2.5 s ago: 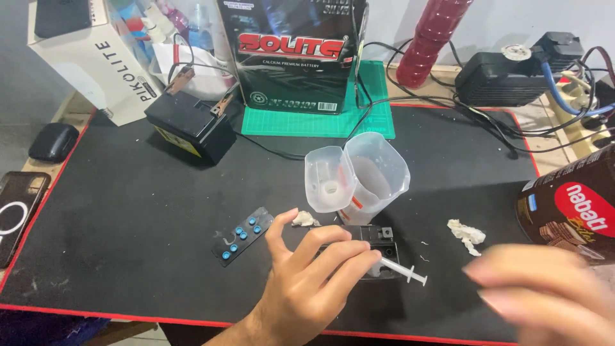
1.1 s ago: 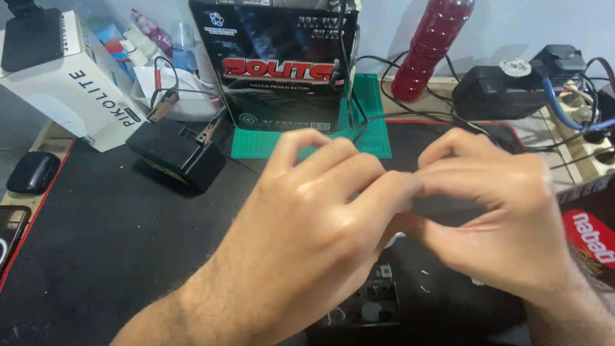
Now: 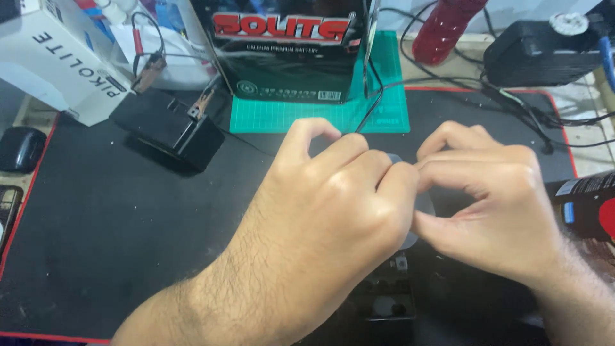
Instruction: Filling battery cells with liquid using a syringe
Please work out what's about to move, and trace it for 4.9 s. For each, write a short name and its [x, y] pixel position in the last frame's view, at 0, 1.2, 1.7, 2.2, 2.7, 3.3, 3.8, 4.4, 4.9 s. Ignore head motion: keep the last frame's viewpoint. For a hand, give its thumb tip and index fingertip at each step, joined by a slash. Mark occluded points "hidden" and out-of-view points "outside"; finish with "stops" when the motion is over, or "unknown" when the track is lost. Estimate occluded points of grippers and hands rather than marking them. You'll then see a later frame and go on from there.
left hand: [352, 178]/[374, 208] [361, 165]/[369, 218] [364, 169]/[390, 201] [372, 164]/[395, 196] [376, 163]/[391, 194] [390, 153]/[417, 175] [375, 159]/[414, 179] [439, 166]/[412, 187] [421, 181]/[398, 207]
right hand: [416, 193]/[421, 209] [487, 266]/[531, 89] [409, 194]/[416, 203] [426, 188]/[424, 208] [413, 182]/[414, 195] [398, 184]/[423, 197] [400, 182]/[439, 206] [403, 181]/[426, 204] [394, 182]/[431, 207]

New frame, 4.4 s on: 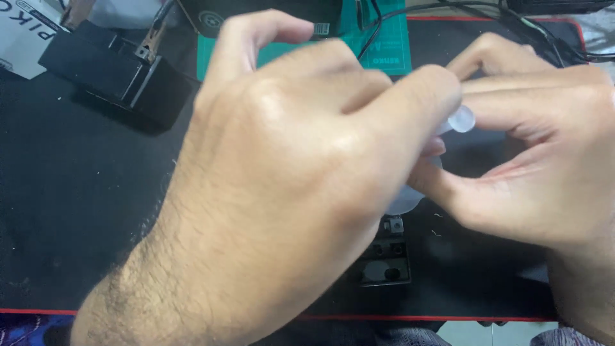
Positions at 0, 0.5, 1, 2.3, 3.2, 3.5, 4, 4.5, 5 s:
small plastic syringe: [450, 125] [456, 113] [453, 127] [456, 142] [460, 128] [443, 132] [464, 133] [579, 206] [441, 278]
left hand: [458, 100]/[418, 132] [430, 124]/[396, 163] [379, 113]/[425, 108] [383, 111]/[428, 121] [397, 123]/[422, 145] [343, 285]/[283, 280] [329, 312]/[296, 213] [332, 282]/[310, 223] [330, 280]/[310, 216]
right hand: [402, 129]/[431, 158] [390, 130]/[439, 161] [411, 130]/[449, 165] [397, 144]/[427, 137] [388, 147]/[437, 169] [408, 139]/[402, 118] [497, 132]/[477, 76] [598, 164]/[589, 166] [536, 335]/[568, 315]

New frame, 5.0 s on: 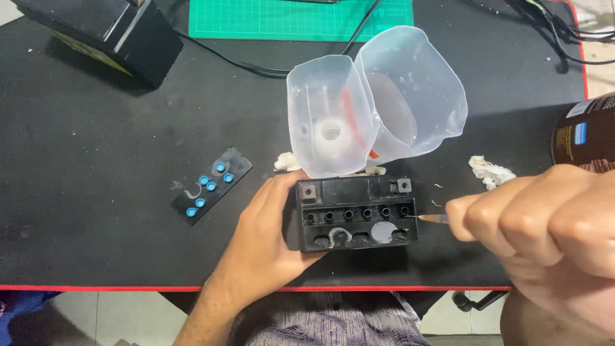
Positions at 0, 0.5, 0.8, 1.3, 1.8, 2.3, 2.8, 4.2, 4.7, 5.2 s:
small plastic syringe: [466, 221] [467, 215] [484, 215] [486, 215] [463, 215] [459, 215] [451, 220] [415, 224] [405, 222] [410, 225]
right hand: [584, 258]/[604, 247] [576, 241]/[596, 238] [572, 230]/[584, 242] [566, 237]/[582, 245] [550, 235]/[565, 254] [539, 236]/[552, 246] [549, 231]/[543, 263] [514, 244]/[496, 264] [520, 253]/[481, 263] [511, 257]/[489, 272]

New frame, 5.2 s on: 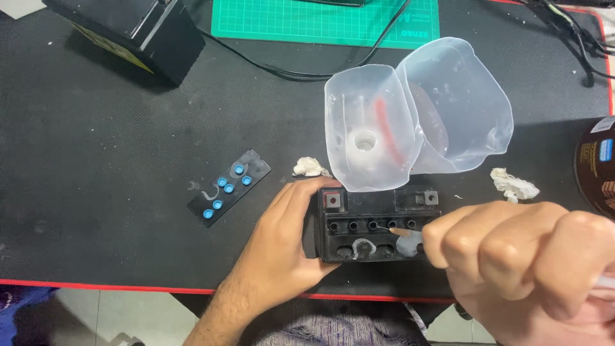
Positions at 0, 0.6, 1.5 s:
small plastic syringe: [466, 248] [442, 248] [421, 253]
right hand: [611, 299]/[551, 302] [566, 275]/[504, 297] [531, 287]/[492, 307]

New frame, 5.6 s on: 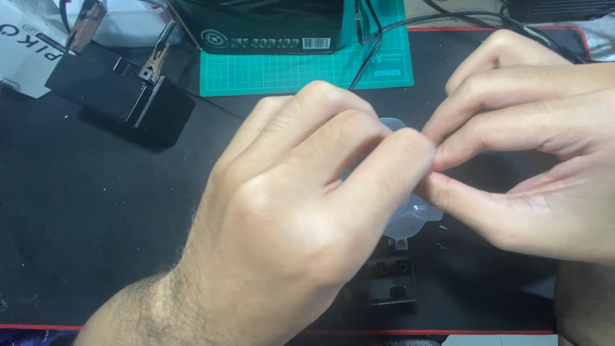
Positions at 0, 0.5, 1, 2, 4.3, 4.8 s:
small plastic syringe: hidden [426, 189] [427, 195] [442, 200] [458, 190] [451, 194]
left hand: [388, 147]/[382, 175] [401, 132]/[407, 176] [402, 142]/[406, 182] [416, 152]/[424, 193] [397, 152]/[400, 171] [400, 172]/[408, 196]

